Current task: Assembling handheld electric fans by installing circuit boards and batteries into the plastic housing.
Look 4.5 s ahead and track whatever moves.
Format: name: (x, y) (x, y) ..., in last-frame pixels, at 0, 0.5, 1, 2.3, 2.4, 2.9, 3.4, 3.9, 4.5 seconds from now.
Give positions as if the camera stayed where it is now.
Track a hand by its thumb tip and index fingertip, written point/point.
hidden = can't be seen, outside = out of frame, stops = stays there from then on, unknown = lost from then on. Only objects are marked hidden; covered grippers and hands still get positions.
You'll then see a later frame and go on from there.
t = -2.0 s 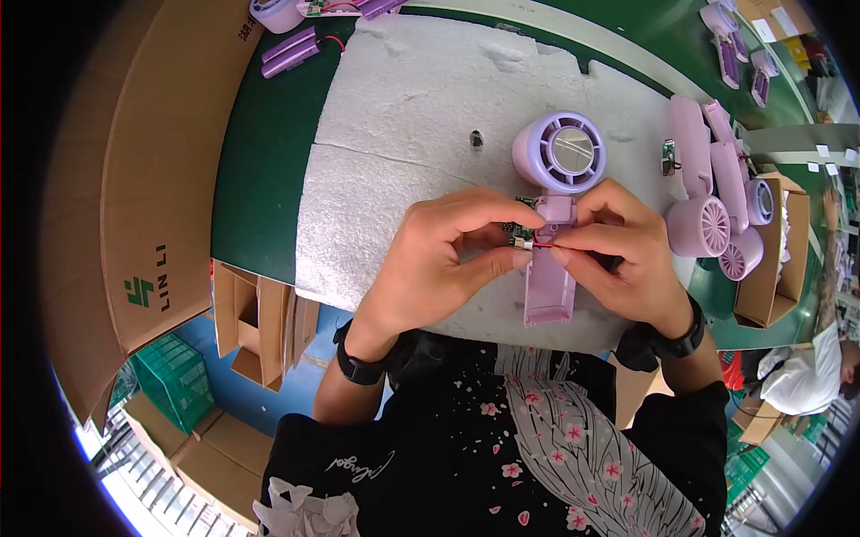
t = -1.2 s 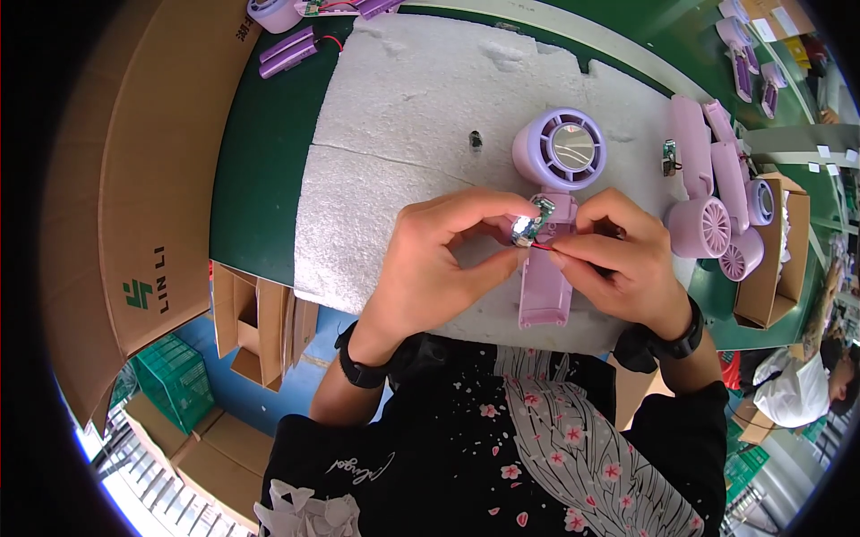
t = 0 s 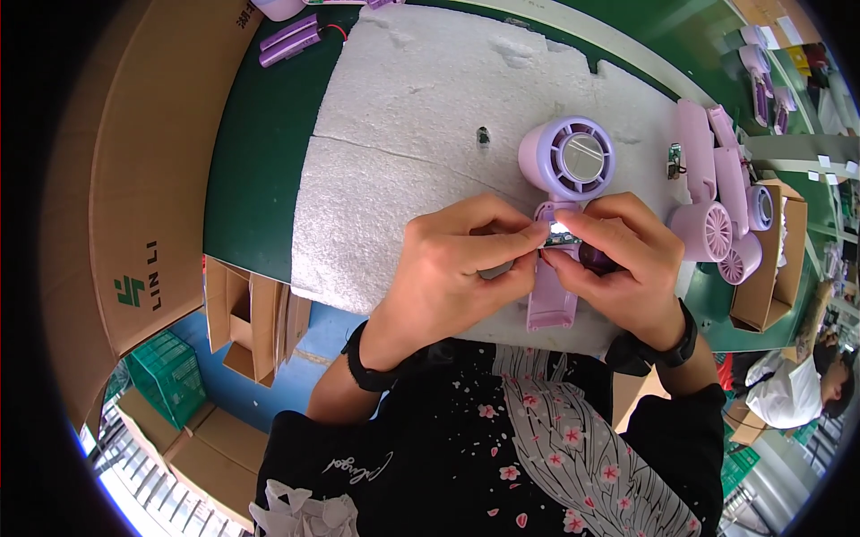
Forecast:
lilac handheld fan housing: (562, 200) (566, 200) (566, 202) (566, 203) (565, 199) (567, 202) (561, 206) (549, 204) (543, 207)
purple battery pack: (597, 256) (609, 257) hidden hidden hidden (618, 257) (607, 261) stops
left hand: (518, 254)/(548, 229) (535, 254)/(550, 214) (533, 257)/(557, 213) (541, 256)/(564, 214) (542, 246)/(567, 212) (539, 246)/(574, 227) (532, 256)/(569, 229) (520, 249)/(554, 225) (514, 255)/(548, 227)
right hand: (557, 250)/(561, 214) (563, 241)/(574, 215) (569, 244)/(576, 225) (575, 249)/(575, 220) (576, 243)/(579, 218) (591, 259)/(603, 234) (611, 277)/(619, 268) (608, 277)/(616, 266) (605, 278)/(610, 262)

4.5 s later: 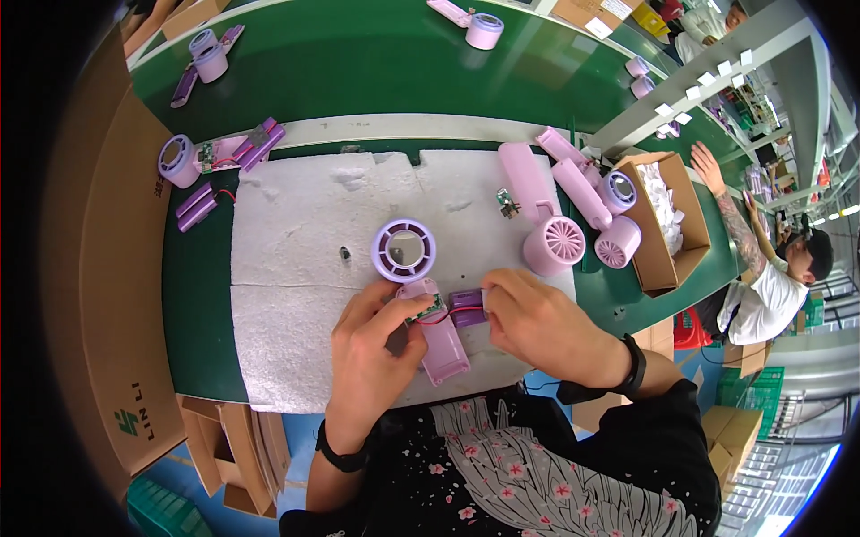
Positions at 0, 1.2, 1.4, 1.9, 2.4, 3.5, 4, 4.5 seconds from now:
lilac handheld fan housing: (415, 285) (461, 280) (467, 276) (453, 273) (445, 273) (434, 276) stops
lilac handheld fan housing: (472, 24) (472, 24) (456, 34) (190, 286) (224, 248) stops
purple battery pack: (472, 307) (465, 332) (465, 332) (465, 332) (465, 332) (483, 374) (457, 389) (448, 366)
small green circuit board: (429, 310) (479, 320) (482, 314) (477, 311) (452, 304) (448, 302) (451, 304) (454, 306)
left hand: (411, 332)/(424, 299) (462, 328)/(478, 302) (466, 327)/(481, 300) (462, 321)/(474, 296) (442, 316)/(456, 292) (440, 325)/(444, 292) (438, 325)/(444, 292) (433, 329)/(445, 293)
right hand: (501, 319)/(496, 305) (541, 55)/(543, 32) (515, 51)/(514, 33) (296, 240)/(254, 228) (652, 425)/(592, 405) (536, 415)/(465, 337) (500, 400)/(448, 362) (489, 386)/(453, 345)

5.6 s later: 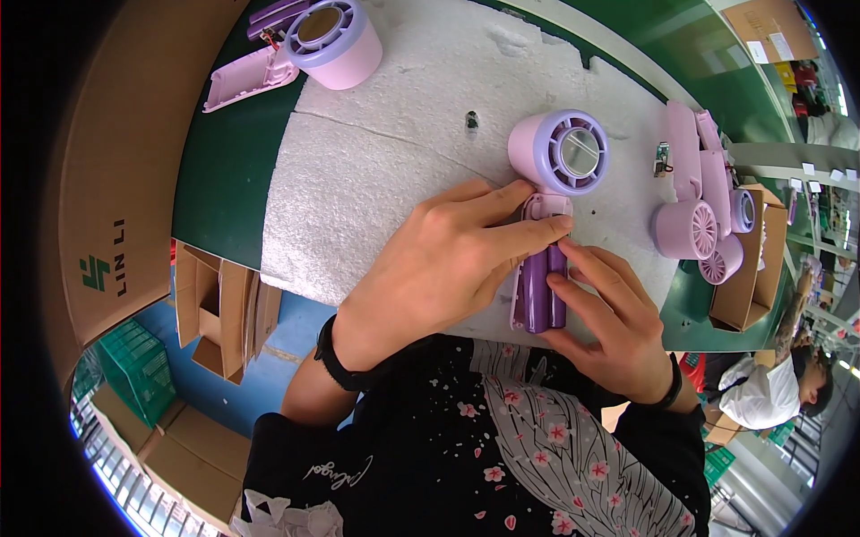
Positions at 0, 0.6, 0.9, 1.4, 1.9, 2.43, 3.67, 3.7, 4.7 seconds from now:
lilac handheld fan housing: (551, 196) (561, 207) (562, 215) (560, 220) (561, 214) (566, 205) outside stops
lilac handheld fan housing: (294, 60) (294, 60) (294, 60) (294, 60) (294, 60) (294, 60) (294, 60) (294, 60) (544, 153)
purple battery pack: (544, 289) (553, 301) (552, 305) (549, 302) (550, 295) (554, 286) outside stops
left hand: (526, 250)/(560, 219) (533, 253)/(567, 222) (536, 256)/(568, 225) (533, 292)/(569, 225) (531, 296)/(566, 223) (534, 290)/(566, 219) (517, 230)/(515, 155) (508, 233)/(506, 155) (585, 141)/(519, 74)
right hand: (550, 323)/(554, 284) (545, 333)/(567, 299) (545, 336)/(574, 310) (540, 336)/(580, 308) (544, 328)/(565, 265) (549, 331)/(558, 267) (586, 207)/(593, 164) (582, 214)/(588, 174) (536, 219)/(571, 120)

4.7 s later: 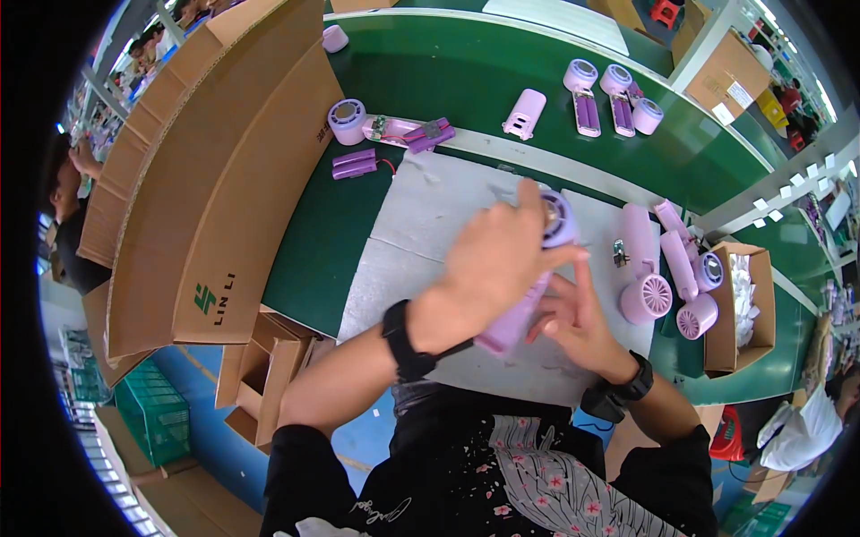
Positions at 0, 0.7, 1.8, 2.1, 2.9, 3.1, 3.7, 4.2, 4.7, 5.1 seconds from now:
lilac handheld fan housing: (540, 262) (547, 259) (546, 274) (545, 278) (544, 281) (540, 290) (542, 294) (533, 301) (531, 299) (538, 295)
purple battery pack: (355, 164) (351, 169) (570, 318) (567, 321) (563, 328) (558, 339) (573, 308) (566, 317) (562, 315) (572, 311)
small green circuit board: (361, 174) (361, 174) (527, 307) (527, 304) (528, 301) (526, 308) (520, 306) (512, 302) stops
left hand: (569, 249)/(521, 209) (349, 177)/(351, 147) (523, 326)/(523, 307) (525, 329)/(525, 308) (521, 337)/(540, 314) (512, 339)/(533, 317) (531, 355)/(526, 335) (510, 338)/(512, 329) (505, 338)/(512, 320) (506, 344)/(518, 306)
right hand: (539, 310)/(563, 236) (550, 293)/(581, 236) (538, 319)/(536, 297) (535, 324)/(543, 311) (541, 326)/(549, 319) (539, 334)/(544, 327) (554, 327)/(531, 299) (531, 342)/(530, 325) (526, 339)/(523, 322) (543, 343)/(532, 329)

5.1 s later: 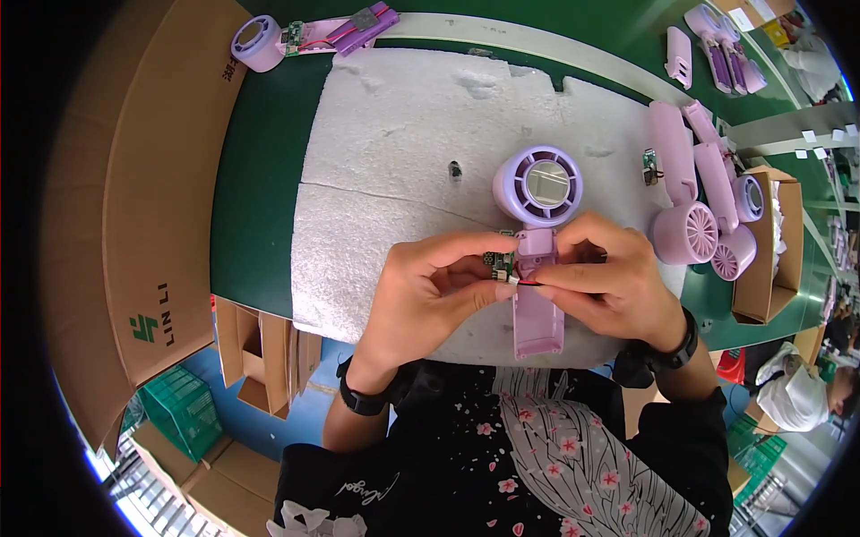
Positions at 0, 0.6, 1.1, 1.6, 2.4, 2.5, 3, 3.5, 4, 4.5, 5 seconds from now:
purple battery pack: (586, 254) (590, 256) (597, 259) (598, 259) (592, 257) (590, 260) (588, 268) (585, 277) (583, 280) (576, 294) hidden
small green circuit board: (503, 260) (504, 259) (511, 258) (515, 256) (521, 255) (527, 255) (536, 261) (549, 258) (552, 258) (549, 249) (548, 263)
left hand: (503, 296)/(512, 246) (506, 297)/(506, 243) (508, 297)/(505, 245) (509, 295)/(506, 240) (513, 287)/(521, 240) (511, 286)/(525, 239) (507, 286)/(537, 241) (509, 281)/(532, 243) (511, 281)/(535, 255) (523, 278)/(537, 230) (525, 286)/(545, 229)
right hand: (549, 288)/(534, 276) (549, 279)/(540, 263) (558, 282)/(544, 263) (558, 284)/(544, 266) (552, 283)/(545, 268) (551, 287)/(544, 271) (548, 292)/(543, 270) (548, 276)/(549, 233) (547, 276)/(546, 232) (556, 262)/(563, 239) (563, 271)/(566, 252)

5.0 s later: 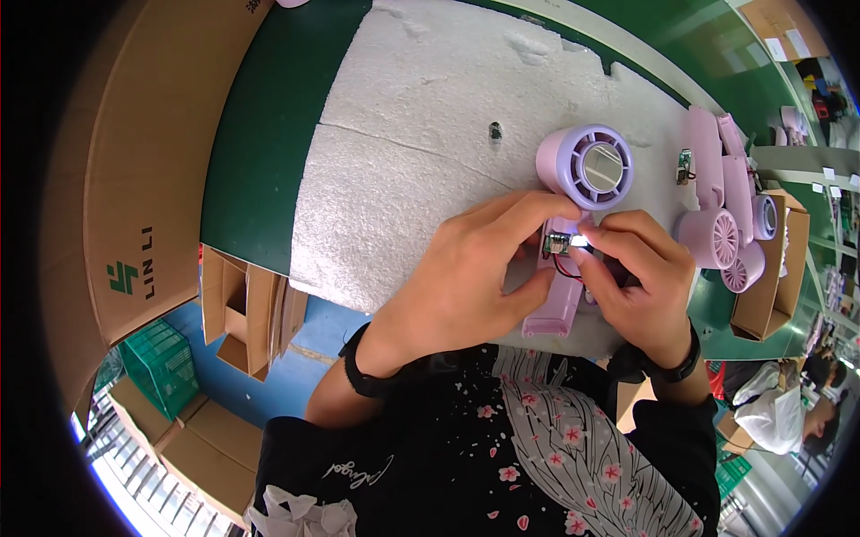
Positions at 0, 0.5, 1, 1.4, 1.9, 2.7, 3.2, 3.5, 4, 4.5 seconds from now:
lilac handheld fan housing: (575, 211) (578, 213) (575, 210) (573, 210) (570, 209) (548, 202) (546, 206) (558, 205) stops
purple battery pack: hidden hidden hidden (605, 274) (607, 277) (602, 277) (615, 274) (615, 274) (604, 326) (596, 333)
small green circuit board: (567, 243) (571, 245) (571, 242) (572, 247) (565, 242) (540, 235) (540, 238) (552, 238) (556, 238) (563, 238)
white adhesive backing paper: hidden hidden hidden hidden (620, 273) (598, 265) (622, 267) hidden hidden hidden
left hand: (539, 264)/(571, 207) (537, 255)/(572, 204) (533, 246)/(569, 208) (533, 248)/(582, 231) (540, 255)/(573, 234) (511, 255)/(547, 230) (511, 252)/(543, 227) (521, 251)/(552, 226) (523, 252)/(558, 224) (538, 259)/(561, 225)
right hand: (579, 253)/(587, 234) (585, 257)/(589, 235) (583, 251)/(589, 227) (580, 259)/(598, 249) (626, 296)/(634, 286) (602, 290)/(607, 281) (648, 290)/(659, 272) (779, 290)/(793, 266) (585, 338)/(573, 251) (588, 383)/(571, 276)

